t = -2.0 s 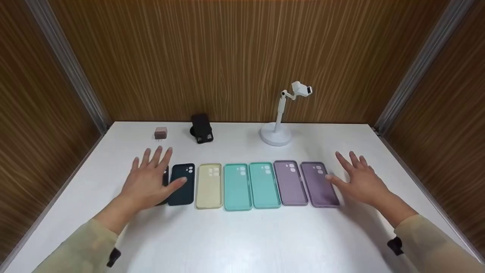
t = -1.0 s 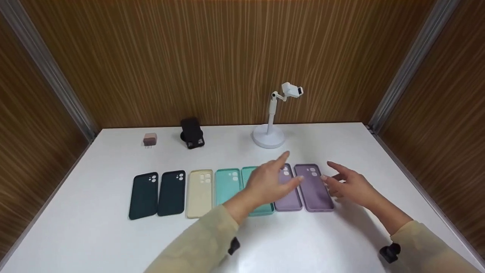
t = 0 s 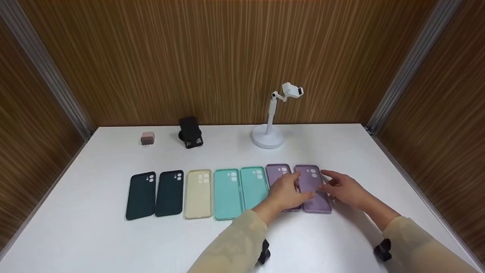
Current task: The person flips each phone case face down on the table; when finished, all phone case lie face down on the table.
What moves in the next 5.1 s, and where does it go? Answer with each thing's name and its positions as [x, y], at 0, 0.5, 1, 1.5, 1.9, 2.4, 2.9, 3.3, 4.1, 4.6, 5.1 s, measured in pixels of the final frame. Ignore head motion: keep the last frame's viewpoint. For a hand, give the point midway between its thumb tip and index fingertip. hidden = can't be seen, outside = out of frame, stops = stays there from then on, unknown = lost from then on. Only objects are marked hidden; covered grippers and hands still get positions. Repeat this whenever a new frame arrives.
left hand: [310, 182] [309, 187] [308, 191] [308, 192] [310, 192] [309, 191] [320, 189] [325, 192] [322, 183] [317, 180] [314, 177]

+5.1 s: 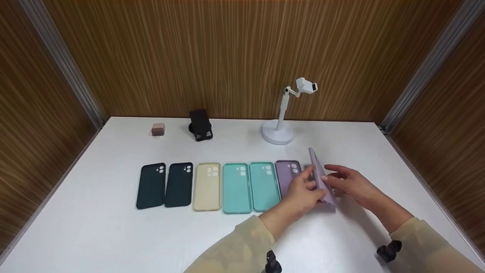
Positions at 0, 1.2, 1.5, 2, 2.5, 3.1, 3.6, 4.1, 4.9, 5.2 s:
left hand: [325, 176] [321, 179] [320, 180] [319, 182] [318, 183] [318, 185] [318, 185] [318, 185] [316, 181] [303, 170]
right hand: [326, 170] [334, 171] [334, 172] [333, 173] [334, 174] [334, 174] [334, 175] [334, 176] [336, 175] [334, 169]

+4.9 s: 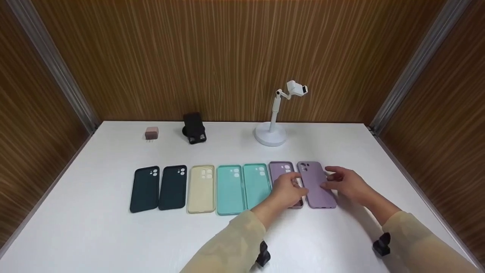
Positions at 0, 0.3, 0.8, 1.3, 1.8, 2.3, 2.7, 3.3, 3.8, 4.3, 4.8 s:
left hand: [308, 180] [295, 171] [277, 173] [280, 178] [280, 179] [281, 181] [281, 182] [281, 182] [281, 182] [282, 181] [294, 181]
right hand: [327, 175] [325, 169] [303, 172] [301, 176] [300, 178] [299, 178] [301, 174] [301, 171] stops

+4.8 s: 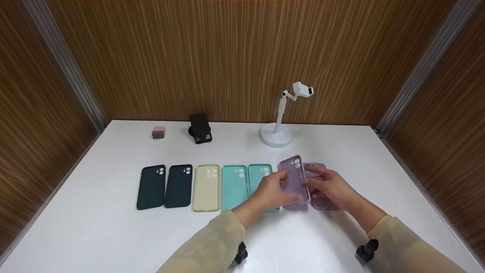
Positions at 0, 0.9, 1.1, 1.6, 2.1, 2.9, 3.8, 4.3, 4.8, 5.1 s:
left hand: [299, 182] [306, 182] [305, 181] [302, 178] [297, 178] [293, 173] [290, 175] [290, 177] stops
right hand: [308, 172] [304, 171] [302, 172] [299, 172] [298, 174] [303, 168] [307, 168] [307, 169] [307, 171] [306, 174]

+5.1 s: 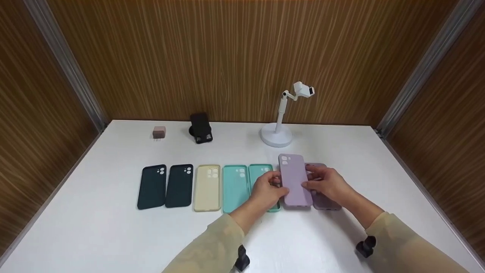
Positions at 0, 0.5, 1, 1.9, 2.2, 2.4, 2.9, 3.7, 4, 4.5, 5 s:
left hand: [290, 180] [288, 183] [288, 184] [289, 185] [287, 184] [287, 184] [285, 179] [256, 175] [257, 179] stops
right hand: [307, 173] [307, 175] [307, 176] [307, 176] [306, 178] [306, 178] [306, 175] [276, 178] stops

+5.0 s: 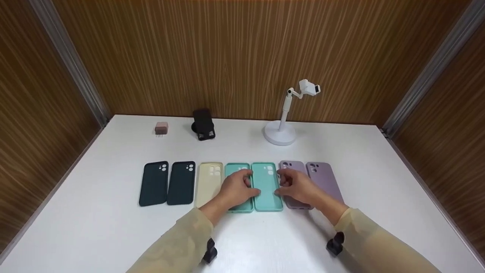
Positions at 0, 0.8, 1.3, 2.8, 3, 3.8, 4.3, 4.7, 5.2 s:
left hand: [260, 179] [260, 179] [259, 179] [261, 175] [261, 175] [267, 172] [273, 175] [277, 175] [280, 177]
right hand: [279, 180] [280, 180] [280, 180] [280, 180] [279, 180] [279, 175] [281, 168] [280, 169] [278, 171]

